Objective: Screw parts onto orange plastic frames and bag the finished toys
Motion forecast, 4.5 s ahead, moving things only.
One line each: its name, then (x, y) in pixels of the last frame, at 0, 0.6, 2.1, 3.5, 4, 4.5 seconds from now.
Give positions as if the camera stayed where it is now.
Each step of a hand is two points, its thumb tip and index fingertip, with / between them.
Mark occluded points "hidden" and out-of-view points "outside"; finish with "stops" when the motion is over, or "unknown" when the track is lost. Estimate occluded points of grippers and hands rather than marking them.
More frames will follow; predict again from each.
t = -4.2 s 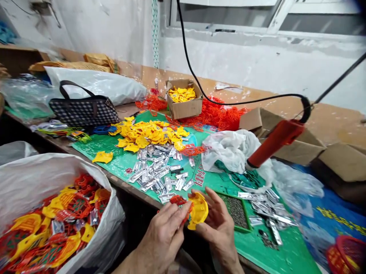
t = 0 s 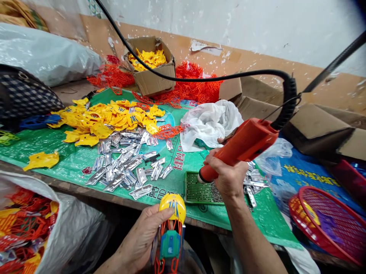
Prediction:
red electric screwdriver: (238, 148) (251, 149) hidden (237, 172) (235, 174) (253, 187)
orange toy frame with teal and silver parts: (169, 245) (170, 248) (170, 254) (167, 261) stops
yellow plastic toy cover: (173, 206) (173, 209) (172, 211) (170, 218) stops
left hand: (177, 208)/(179, 214) (177, 210)/(179, 215) (179, 212)/(176, 225) (175, 218)/(177, 226) (177, 221)/(178, 226) (177, 222)/(179, 226)
right hand: (207, 157)/(214, 152) (213, 156)/(220, 153) (186, 190)/(195, 175) (204, 170)/(211, 169) (201, 171)/(207, 171) (214, 174)/(226, 157)

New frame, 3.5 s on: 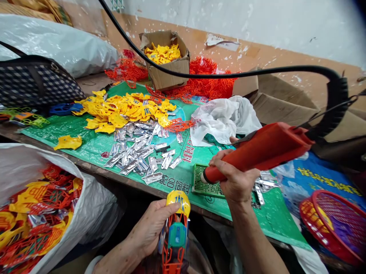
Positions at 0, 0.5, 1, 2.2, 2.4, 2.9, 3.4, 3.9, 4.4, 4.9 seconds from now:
red electric screwdriver: (257, 151) (255, 152) (279, 150) (270, 197) (273, 197) (295, 168) (265, 157) (261, 156) (260, 157) (272, 164)
orange toy frame with teal and silver parts: (176, 239) (176, 240) (176, 240) (176, 240) (178, 240) (177, 237) (178, 237) (178, 236) (179, 237) (183, 238)
right hand: (216, 159)/(223, 159) (213, 160)/(219, 160) (227, 162)/(241, 147) (210, 202)/(227, 172) (207, 203)/(217, 184) (229, 173)/(247, 149) (220, 164)/(236, 143) (216, 164)/(228, 157) (215, 165)/(225, 156) (223, 173)/(240, 148)

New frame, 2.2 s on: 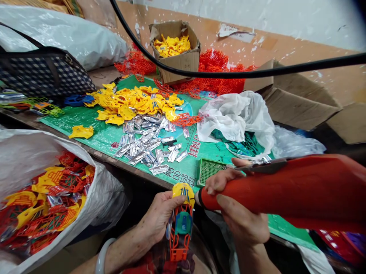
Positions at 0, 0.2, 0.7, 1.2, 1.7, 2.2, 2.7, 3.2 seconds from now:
red electric screwdriver: (283, 190) (285, 191) (313, 163) (278, 152) (273, 151) (272, 152) (287, 157) (269, 170)
right hand: (218, 193)/(238, 164) (215, 193)/(225, 176) (239, 166)/(259, 143) (229, 158)/(247, 137) (225, 157)/(237, 151) (223, 159)/(234, 150) (233, 165)/(252, 141) (209, 181)/(227, 151)

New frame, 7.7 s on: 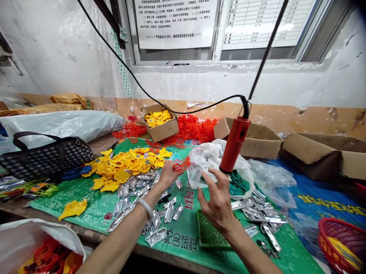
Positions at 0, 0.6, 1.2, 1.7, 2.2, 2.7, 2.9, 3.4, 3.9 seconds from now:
orange plastic lattice frame: (181, 164) (186, 223) (191, 234) (187, 261) (187, 256) (174, 248) (176, 242) (175, 237) (173, 236)
teal plastic toy part: hidden hidden hidden hidden (200, 251) (185, 242) (189, 241) (183, 238) (181, 239)
left hand: (184, 167)/(181, 163) (187, 225)/(180, 235) (189, 228)/(188, 217) (183, 250)/(184, 237) (189, 251)/(188, 239) (181, 243)/(182, 235) (182, 236)/(184, 229) (176, 229)/(182, 230) (175, 231)/(181, 230)
right hand: (204, 188)/(202, 175) (181, 239)/(182, 208) (203, 208)/(201, 204) (215, 197)/(218, 192) (196, 257)/(193, 238) (188, 253)/(178, 227) (191, 254)/(182, 235) (174, 248)/(184, 230) (173, 248)/(182, 229)

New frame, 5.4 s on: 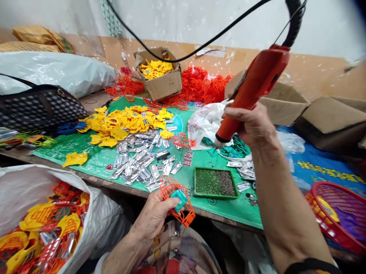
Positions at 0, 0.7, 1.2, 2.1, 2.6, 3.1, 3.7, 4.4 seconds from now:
red electric screwdriver: (250, 93) (243, 148) (244, 149) (265, 160) (252, 168) (254, 178) (270, 160) (249, 155)
orange plastic lattice frame: (177, 202) (187, 211) stops
teal plastic toy part: (179, 199) (188, 207) stops
left hand: (183, 200)/(185, 192) (191, 208)/(195, 200) (192, 208)/(196, 202) (193, 209)/(196, 201) (193, 211)/(196, 199) (194, 212)/(196, 202) (193, 208)/(194, 200) (193, 209)/(195, 203)
right hand: (223, 109)/(227, 101) (214, 161)/(217, 161) (213, 162)/(217, 163) (225, 180)/(236, 154) (213, 188)/(226, 151) (206, 193)/(216, 169) (222, 175)/(234, 147) (214, 167)/(219, 167)

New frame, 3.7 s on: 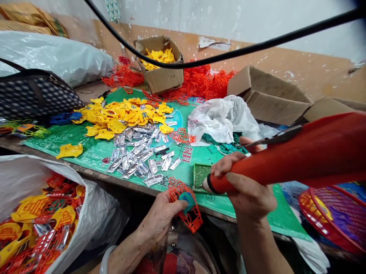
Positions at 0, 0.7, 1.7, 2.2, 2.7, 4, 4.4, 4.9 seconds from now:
red electric screwdriver: (289, 156) (257, 152) (289, 161) (285, 170) (281, 176) (251, 152) stops
right hand: (225, 171)/(239, 142) (215, 163)/(220, 164) (236, 177)/(252, 153) (230, 185)/(247, 160) (225, 192)/(239, 161) (210, 164)/(216, 163) (209, 165)/(215, 164) (210, 162)/(215, 162)

